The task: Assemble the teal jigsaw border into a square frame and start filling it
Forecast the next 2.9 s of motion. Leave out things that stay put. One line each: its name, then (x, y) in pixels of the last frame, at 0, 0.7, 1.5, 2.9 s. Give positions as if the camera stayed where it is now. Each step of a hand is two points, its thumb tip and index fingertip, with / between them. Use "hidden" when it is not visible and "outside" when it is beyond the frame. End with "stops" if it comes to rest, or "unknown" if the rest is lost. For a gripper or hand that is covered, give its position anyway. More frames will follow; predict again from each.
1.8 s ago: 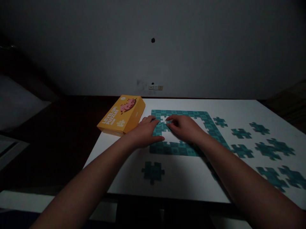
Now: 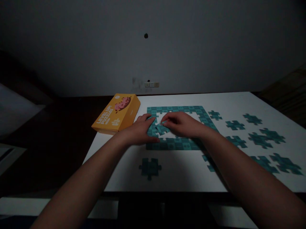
teal jigsaw piece: (162, 129) (173, 128) (171, 129) (194, 124)
right hand: (163, 124)/(161, 125) (172, 122)/(173, 124) (176, 129)/(172, 126) (198, 119)/(197, 121)

